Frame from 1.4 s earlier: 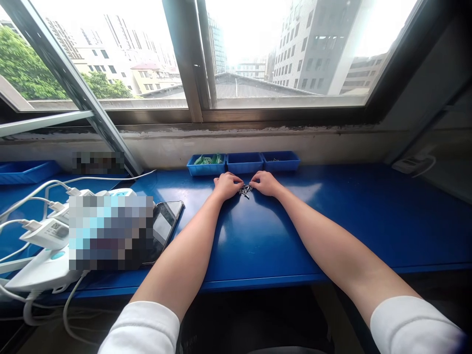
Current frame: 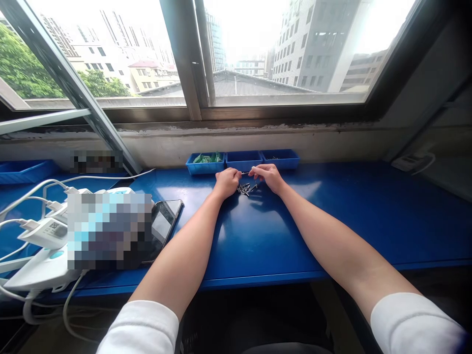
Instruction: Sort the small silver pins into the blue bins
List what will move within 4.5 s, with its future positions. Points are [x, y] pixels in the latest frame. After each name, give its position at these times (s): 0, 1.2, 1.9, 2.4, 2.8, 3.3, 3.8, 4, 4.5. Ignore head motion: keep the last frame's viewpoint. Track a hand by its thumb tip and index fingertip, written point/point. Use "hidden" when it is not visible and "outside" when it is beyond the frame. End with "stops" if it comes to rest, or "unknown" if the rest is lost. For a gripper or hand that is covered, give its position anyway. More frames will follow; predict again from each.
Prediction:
small silver pin: [245, 173] [264, 157] hidden hidden hidden hidden hidden hidden hidden
small silver pin: hidden hidden hidden hidden hidden [246, 175] [247, 173] [248, 174] [255, 171]
left hand: [240, 172]/[241, 179] [243, 177]/[243, 177] [256, 191]/[247, 177] [256, 193]/[250, 180] [250, 180]/[251, 182] [246, 172]/[246, 174] [244, 173]/[244, 179] [244, 172]/[244, 180] [231, 181]/[235, 175]
right hand: [253, 169]/[250, 175] [267, 169]/[266, 163] [250, 183]/[252, 189] [252, 180]/[253, 186] [251, 177]/[254, 184] [248, 176]/[249, 178] [250, 175]/[249, 175] [253, 173]/[250, 175] [260, 167]/[258, 172]

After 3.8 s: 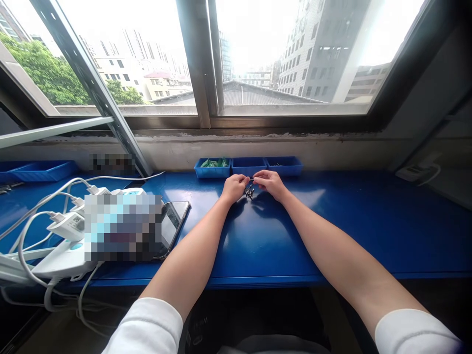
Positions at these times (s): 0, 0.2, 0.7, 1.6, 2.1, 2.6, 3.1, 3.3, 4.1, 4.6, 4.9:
small silver pin: hidden hidden hidden hidden hidden hidden hidden hidden [250, 182] [250, 181] [255, 170]
left hand: [248, 178]/[248, 184] [249, 177]/[248, 185] [236, 185]/[240, 179] [241, 184]/[245, 182] [254, 189]/[248, 181] [256, 193]/[253, 187] [254, 192]/[252, 188] [253, 191]/[252, 188] [246, 182]/[248, 186] [246, 181]/[248, 185] [240, 179]/[242, 177]
right hand: [254, 180]/[253, 180] [257, 178]/[254, 180] [264, 173]/[262, 177] [264, 180]/[269, 162] [256, 187]/[247, 186] [255, 187]/[252, 188] [256, 187]/[253, 189] [255, 189]/[253, 190] [254, 183]/[253, 181] [256, 182]/[255, 181] [261, 174]/[259, 172]

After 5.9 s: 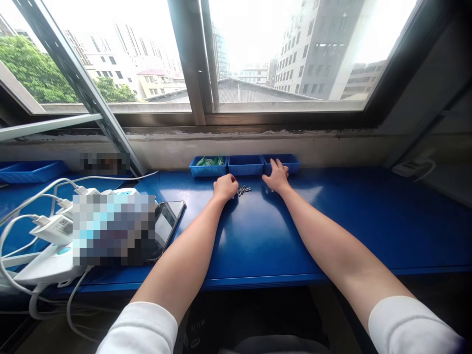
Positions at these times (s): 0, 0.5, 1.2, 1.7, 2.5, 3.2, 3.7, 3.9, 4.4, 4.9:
small silver pin: hidden hidden hidden hidden [245, 180] [271, 157] hidden hidden hidden hidden
left hand: [235, 183]/[236, 183] [241, 185]/[237, 189] [240, 187]/[240, 189] [240, 184]/[239, 188] [241, 176]/[240, 185] [237, 184]/[238, 186] [235, 183]/[237, 187] [235, 183]/[236, 186] [241, 188]/[239, 189] [238, 185]/[239, 187]
right hand: [264, 176]/[270, 160] [256, 179]/[253, 172] [245, 190]/[242, 188] [246, 190]/[244, 184] [249, 181]/[249, 182] [267, 173]/[269, 161] [260, 177]/[257, 168] [249, 188]/[246, 185] [246, 191]/[242, 190] [246, 189]/[241, 185]

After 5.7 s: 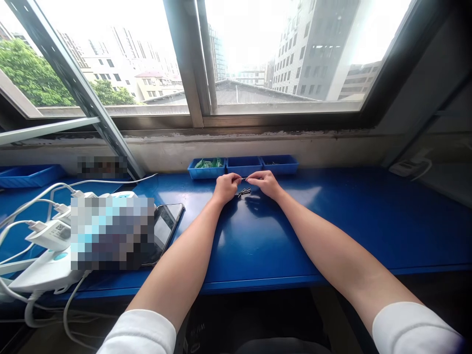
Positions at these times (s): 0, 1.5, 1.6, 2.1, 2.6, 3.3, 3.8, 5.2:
left hand: [240, 180]/[242, 179] [240, 196]/[236, 197] [239, 195]/[236, 197] [239, 184]/[238, 187] [239, 179]/[240, 183] [251, 196]/[244, 186] [248, 194]/[246, 191] [245, 189]/[244, 190]
right hand: [248, 180]/[246, 180] [248, 187]/[244, 178] [245, 193]/[240, 187] [246, 182]/[243, 185] [247, 180]/[244, 178] [257, 177]/[265, 162] [246, 190]/[242, 191] [246, 188]/[244, 190]

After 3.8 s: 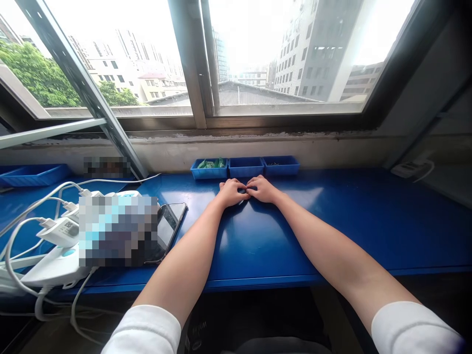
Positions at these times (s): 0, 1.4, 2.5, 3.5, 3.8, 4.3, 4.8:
left hand: [250, 194]/[248, 191] [246, 189]/[246, 190] [243, 193]/[246, 191] [244, 194]/[244, 190] [237, 195]/[243, 188] [235, 191]/[237, 191] [238, 188]/[240, 189]

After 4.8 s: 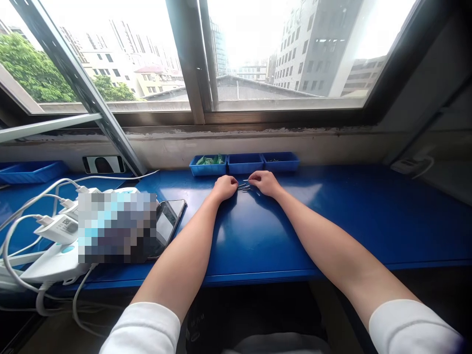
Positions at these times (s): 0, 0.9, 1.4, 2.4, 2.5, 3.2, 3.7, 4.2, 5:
small silver pin: [246, 180] [245, 174] [272, 148] hidden hidden hidden hidden hidden hidden
small silver pin: hidden hidden hidden hidden hidden [247, 176] [241, 172] [244, 164] hidden
left hand: [237, 185]/[239, 186] [240, 175]/[241, 175] [233, 179]/[235, 177] [239, 186]/[240, 187] [240, 186]/[240, 188] [248, 182]/[250, 181] [246, 169]/[243, 173] [240, 165]/[239, 168] [232, 180]/[236, 179]
right hand: [249, 182]/[248, 182] [254, 174]/[249, 173] [268, 168]/[271, 153] [249, 185]/[246, 186] [248, 186]/[246, 187] [247, 172]/[254, 183] [244, 178]/[243, 175] [252, 170]/[249, 169] [258, 176]/[257, 168]

